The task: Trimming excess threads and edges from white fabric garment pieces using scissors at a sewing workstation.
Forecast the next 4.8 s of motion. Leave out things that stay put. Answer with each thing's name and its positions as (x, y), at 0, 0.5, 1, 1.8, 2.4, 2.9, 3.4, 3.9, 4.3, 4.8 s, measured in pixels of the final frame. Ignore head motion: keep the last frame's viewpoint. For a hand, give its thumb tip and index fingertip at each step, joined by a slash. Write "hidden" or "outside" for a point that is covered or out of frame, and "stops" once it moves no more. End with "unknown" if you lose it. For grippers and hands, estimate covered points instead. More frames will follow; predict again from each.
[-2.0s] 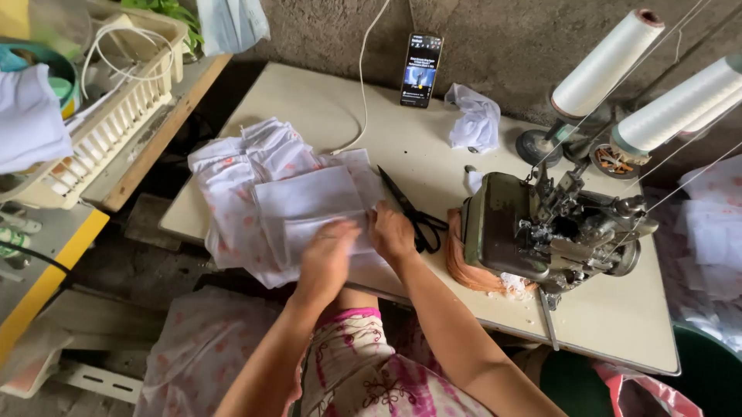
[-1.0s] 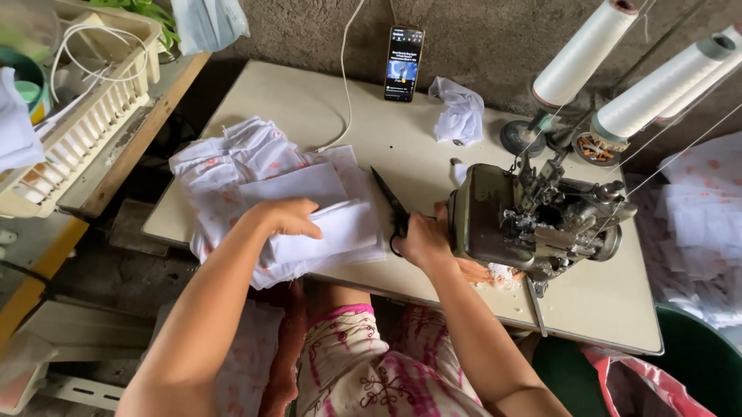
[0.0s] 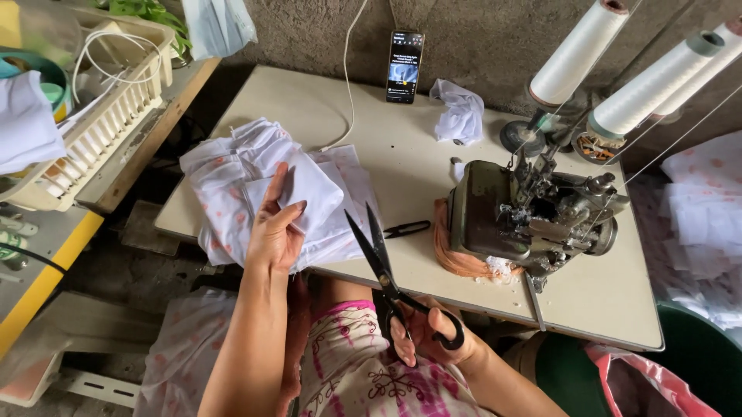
large black scissors: (386, 281) (377, 279) (382, 270) (379, 280) (386, 277) (381, 284) (384, 280) (380, 308) (386, 312) (393, 311)
folded white fabric: (311, 193) (313, 200) (319, 205) (308, 204) (314, 207) (309, 207) (324, 216) (320, 246) (308, 228) (324, 224)
left hand: (303, 204)/(286, 168) (307, 210)/(291, 173) (319, 226)/(293, 174) (319, 243)/(282, 183) (328, 248)/(286, 189) (321, 250)/(277, 188) (334, 261)/(292, 197) (284, 248)/(279, 203) (272, 220)/(257, 188) (320, 251)/(269, 176)
right hand: (436, 314)/(404, 334) (426, 305)/(377, 310) (436, 294)/(395, 322) (445, 294)/(396, 316) (458, 300)/(388, 325) (418, 320)/(412, 341) (420, 314)/(408, 337) (416, 346)/(409, 355) (425, 350)/(414, 357) (449, 355)/(407, 358)

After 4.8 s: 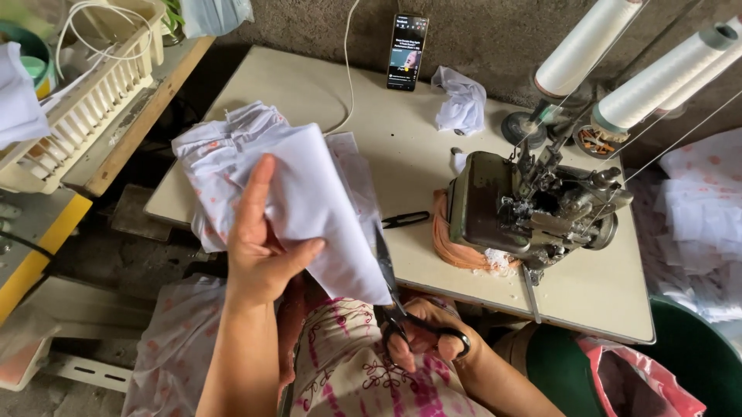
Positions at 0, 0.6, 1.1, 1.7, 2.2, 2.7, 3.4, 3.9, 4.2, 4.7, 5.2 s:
large black scissors: (393, 305) (398, 294) (399, 286) (407, 284) (403, 287) (406, 290) (398, 292) (401, 272) (399, 226) (375, 192) (375, 188)
folded white fabric: (325, 214) (334, 216) (345, 232) (359, 246) (359, 264) (363, 261) (358, 260) (360, 265) (342, 255) (362, 252) (473, 333)
left hand: (320, 242)/(267, 163) (329, 241)/(276, 162) (340, 257)/(295, 182) (363, 277)/(322, 195) (328, 238)/(340, 208) (321, 224)/(316, 215) (340, 254)/(345, 232) (353, 256)/(355, 253) (340, 256)/(334, 244) (361, 260)/(342, 249) (399, 270)/(388, 249)
right hand: (450, 350)/(406, 352) (430, 342)/(416, 352) (425, 339)/(411, 346) (449, 338)/(405, 342) (443, 327)/(405, 332) (435, 322)/(401, 330) (430, 340)/(409, 349) (417, 324)/(414, 336) (383, 260)/(395, 268) (370, 211)/(375, 205) (481, 342)/(463, 309)

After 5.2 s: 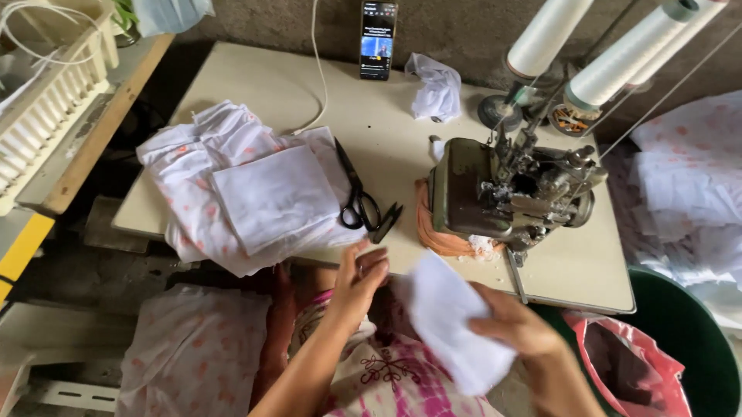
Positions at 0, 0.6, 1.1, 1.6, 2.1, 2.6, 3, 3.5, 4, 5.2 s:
folded white fabric: (458, 324) (586, 263) stops
folded white fabric: (275, 197) (275, 197) (275, 197) (260, 192) (245, 182) (250, 184) (245, 182) (270, 224) (286, 222) (285, 219)
left hand: (383, 265)/(371, 245) (304, 233)/(300, 199) (304, 220)/(306, 205) (300, 201)/(295, 205) (297, 207)/(295, 216) (289, 200)/(286, 206) (257, 226)/(255, 211) (262, 279)/(271, 268) (255, 230)/(248, 246) (254, 218)/(244, 226)
right hand: (469, 329)/(450, 298) (599, 273)/(603, 267) (557, 292)/(568, 254) (334, 239)/(344, 199) (348, 202)/(353, 173) (324, 221)/(313, 164) (300, 179)/(291, 179) (358, 254)/(341, 247) (340, 204)/(343, 204) (335, 205)/(347, 204)

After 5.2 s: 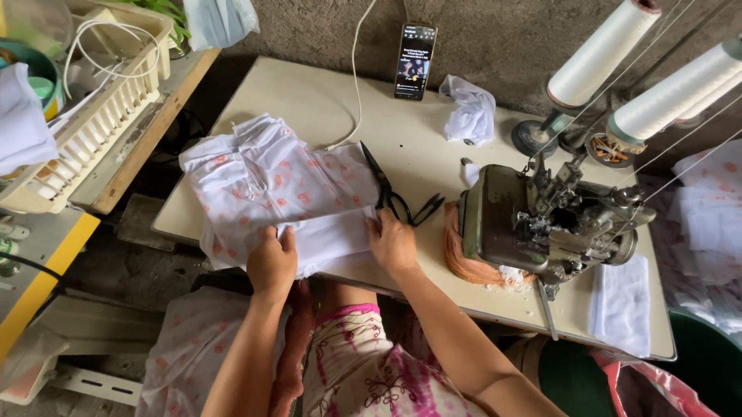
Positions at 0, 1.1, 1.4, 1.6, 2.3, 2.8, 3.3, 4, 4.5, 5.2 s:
large black scissors: (385, 188) (385, 188) (385, 188) (385, 188) (389, 180) (411, 206) (452, 274) (437, 268) (426, 291) (432, 306)
folded white fabric: (329, 240) (339, 236) (340, 236) (341, 234) (339, 250) (335, 197) (335, 192) (341, 201) (325, 194) (323, 207)
left hand: (287, 229)/(277, 236) (340, 243)/(332, 210) (335, 229)/(331, 215) (330, 231)/(327, 215) (340, 240)/(345, 212) (347, 209)/(311, 158) (335, 199)/(305, 159) (360, 237)/(314, 173) (345, 242)/(288, 173) (341, 255)/(281, 189)
right hand: (366, 222)/(377, 221) (337, 252)/(346, 215) (344, 251)/(353, 214) (352, 247)/(360, 213) (386, 215)/(393, 197) (410, 229)/(409, 250) (487, 301)/(442, 332) (484, 283)/(430, 312) (453, 328)/(433, 346) (461, 343)/(443, 361)

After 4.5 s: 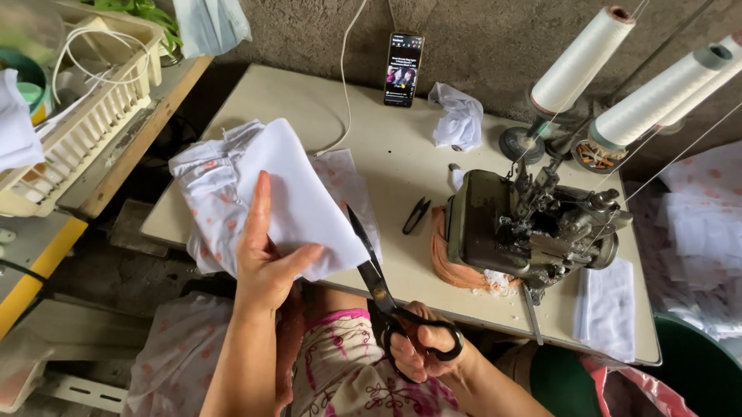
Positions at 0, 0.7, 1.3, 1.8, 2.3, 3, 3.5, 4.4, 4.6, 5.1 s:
large black scissors: (380, 294) (382, 308) (388, 310) (387, 316) (384, 335) (397, 329) stops
folded white fabric: (298, 200) (295, 213) (323, 221) (320, 226) (297, 247) (315, 243) (322, 251) (318, 253) (329, 257) (324, 251)
left hand: (319, 247)/(261, 180) (313, 260)/(253, 195) (345, 273)/(290, 202) (292, 245)/(283, 212) (254, 246)/(231, 215) (312, 275)/(259, 205) (322, 285)/(272, 215) (323, 285)/(262, 216) (331, 291)/(278, 222) (325, 282)/(267, 216)
right hand: (425, 334)/(408, 351) (432, 348)/(417, 366) (466, 327)/(396, 358) (428, 354)/(409, 369) (435, 383)/(406, 387) (454, 387)/(401, 385) (469, 378)/(406, 392) (463, 382)/(388, 389) (468, 378)/(388, 384) (475, 375)/(390, 378)

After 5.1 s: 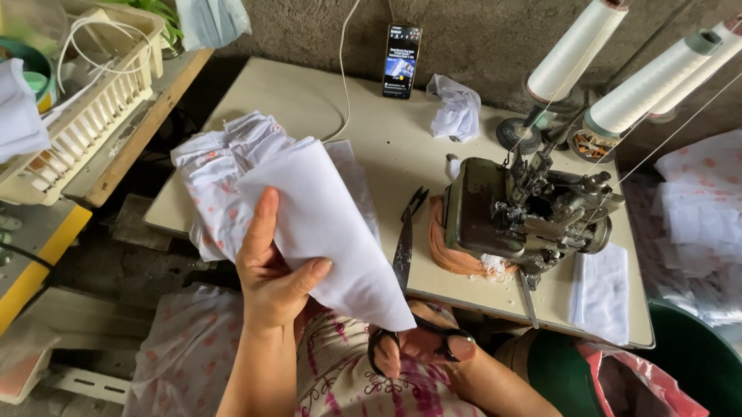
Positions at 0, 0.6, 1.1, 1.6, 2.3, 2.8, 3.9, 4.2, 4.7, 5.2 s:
large black scissors: (398, 303) (399, 302) (403, 298) (407, 299) (408, 298) (457, 235) (449, 212) (438, 213) (408, 220) (373, 298)
folded white fabric: (325, 232) (329, 235) (337, 235) (351, 238) (346, 238) (351, 254) (363, 264) (361, 264) (351, 263) (339, 270)
left hand: (325, 262)/(269, 197) (326, 259)/(278, 192) (337, 267)/(286, 195) (361, 272)/(303, 195) (340, 265)/(294, 192) (350, 269)/(355, 257) (349, 274)/(351, 278) (356, 264)/(351, 262) (335, 257)/(317, 253) (344, 282)/(346, 277)
right hand: (471, 350)/(389, 355) (436, 355)/(422, 361) (461, 353)/(392, 358) (448, 355)/(383, 363) (465, 351)/(401, 358) (433, 311)/(429, 265) (388, 266)/(412, 242) (382, 270)/(405, 248) (370, 265)/(389, 247) (390, 287)/(391, 295)

